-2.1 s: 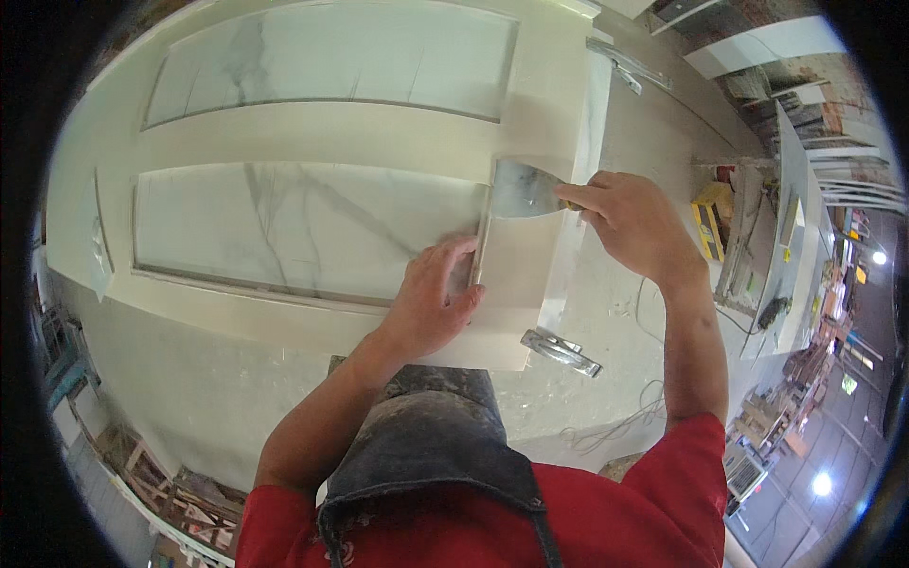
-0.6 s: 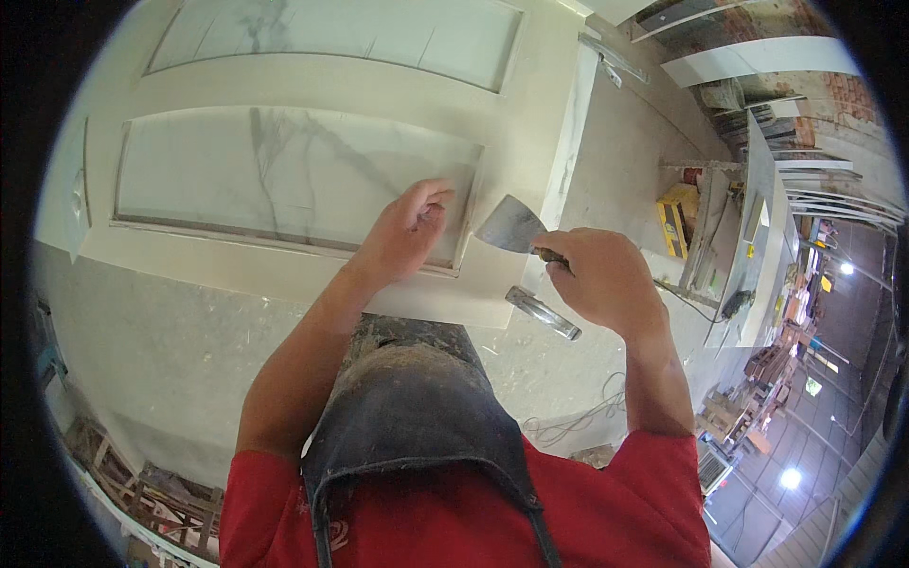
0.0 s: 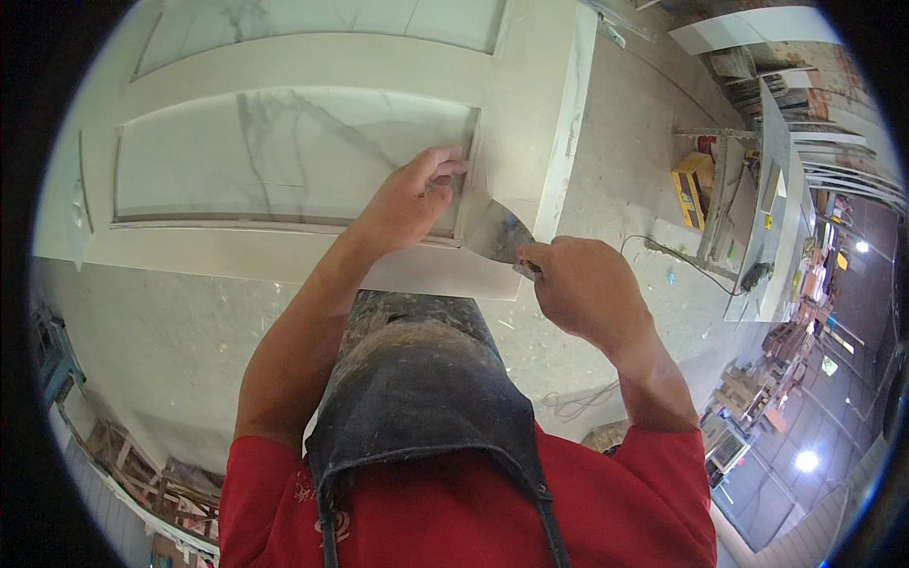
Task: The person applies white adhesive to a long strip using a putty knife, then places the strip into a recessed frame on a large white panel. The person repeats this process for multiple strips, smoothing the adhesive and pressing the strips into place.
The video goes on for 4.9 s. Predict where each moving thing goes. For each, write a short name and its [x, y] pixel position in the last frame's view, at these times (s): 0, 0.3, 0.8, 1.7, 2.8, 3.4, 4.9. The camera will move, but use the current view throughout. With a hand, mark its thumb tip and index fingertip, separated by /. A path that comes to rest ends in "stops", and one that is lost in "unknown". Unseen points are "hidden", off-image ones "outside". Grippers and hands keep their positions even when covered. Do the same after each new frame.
putty knife with black and yellow handle: [517, 250] [508, 259] [532, 271] [505, 223] [495, 271] [508, 123] [88, 229]
left hand: [443, 190]/[457, 150] [443, 189]/[458, 151] [438, 177]/[448, 148] [339, 223]/[342, 173] [349, 237]/[362, 192] [207, 292]/[182, 255] [116, 251]/[121, 248]
right hand: [548, 273]/[531, 259] [533, 285]/[516, 265] [553, 290]/[539, 269] [534, 253]/[535, 241] [507, 283]/[496, 268] [527, 132]/[504, 116] [91, 256]/[94, 232]

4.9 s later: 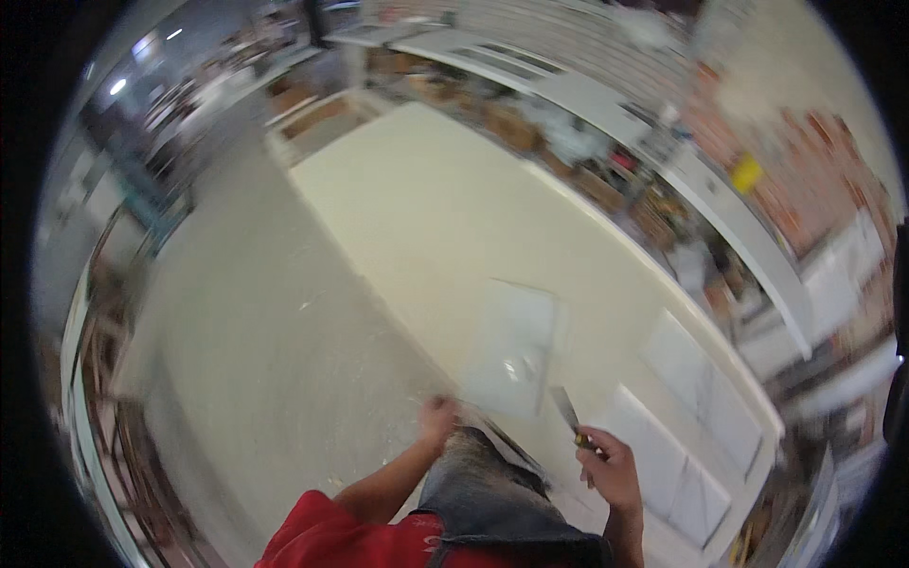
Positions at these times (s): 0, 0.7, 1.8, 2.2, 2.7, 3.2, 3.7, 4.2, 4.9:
putty knife with black and yellow handle: [575, 426] [661, 564] [687, 564] [674, 549] [636, 521] [566, 478] [574, 504] [542, 478] [532, 460]
left hand: [451, 400]/[453, 401] [620, 515]/[653, 490] [619, 533]/[653, 505] [620, 533]/[654, 506] [527, 510]/[544, 482] [445, 477]/[455, 448] [445, 412]/[451, 390] [433, 354]/[446, 328] [555, 412]/[575, 421]
right hand: [580, 456]/[577, 434] outside/[658, 565] outside/[685, 567] [680, 556]/[673, 551] [643, 529]/[635, 522] [575, 488]/[567, 483] [568, 517]/[571, 504] [521, 491]/[543, 481] [505, 463]/[530, 461]

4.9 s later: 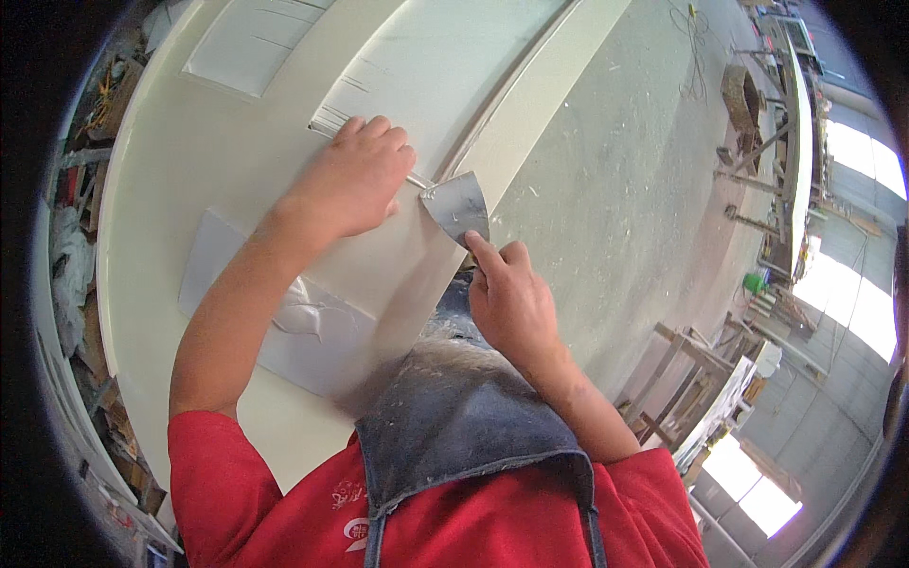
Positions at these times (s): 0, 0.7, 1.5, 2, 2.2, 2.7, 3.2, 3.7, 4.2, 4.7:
putty knife with black and yellow handle: [472, 233] [480, 217] [504, 184] [531, 153] [526, 151] [547, 118] [564, 89] [586, 73] [580, 65] [591, 43]
left hand: [385, 204]/[396, 168] [384, 206]/[398, 171] [428, 153]/[456, 119] [428, 153]/[456, 113] [426, 154]/[452, 110] [431, 158]/[453, 112] [444, 138]/[456, 92] [458, 133]/[467, 81] [468, 126]/[471, 78] [495, 103]/[493, 54]
right hand: [484, 277]/[475, 236] [510, 251]/[489, 226] [542, 213]/[512, 191] [568, 183]/[538, 159] [561, 177]/[534, 157] [583, 144]/[555, 122] [596, 111]/[570, 93] [614, 97]/[589, 78] [613, 84]/[586, 70] [623, 61]/[597, 48]

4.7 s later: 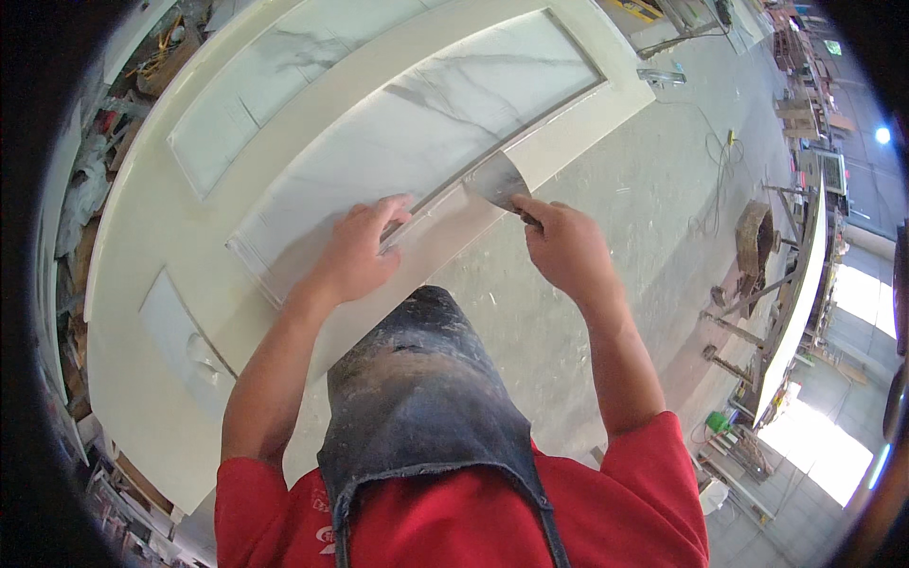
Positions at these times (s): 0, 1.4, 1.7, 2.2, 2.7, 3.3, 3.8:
putty knife with black and yellow handle: [514, 197] [575, 219] [550, 191] [544, 183] [565, 159] [590, 143] [609, 124]
left hand: [390, 251]/[403, 197] [453, 300]/[457, 286] stops
right hand: [542, 226]/[522, 203] [580, 250]/[582, 220] [566, 219]/[559, 190] [566, 209]/[552, 186] [587, 183]/[573, 164] [610, 166]/[596, 148] [629, 147]/[616, 129]

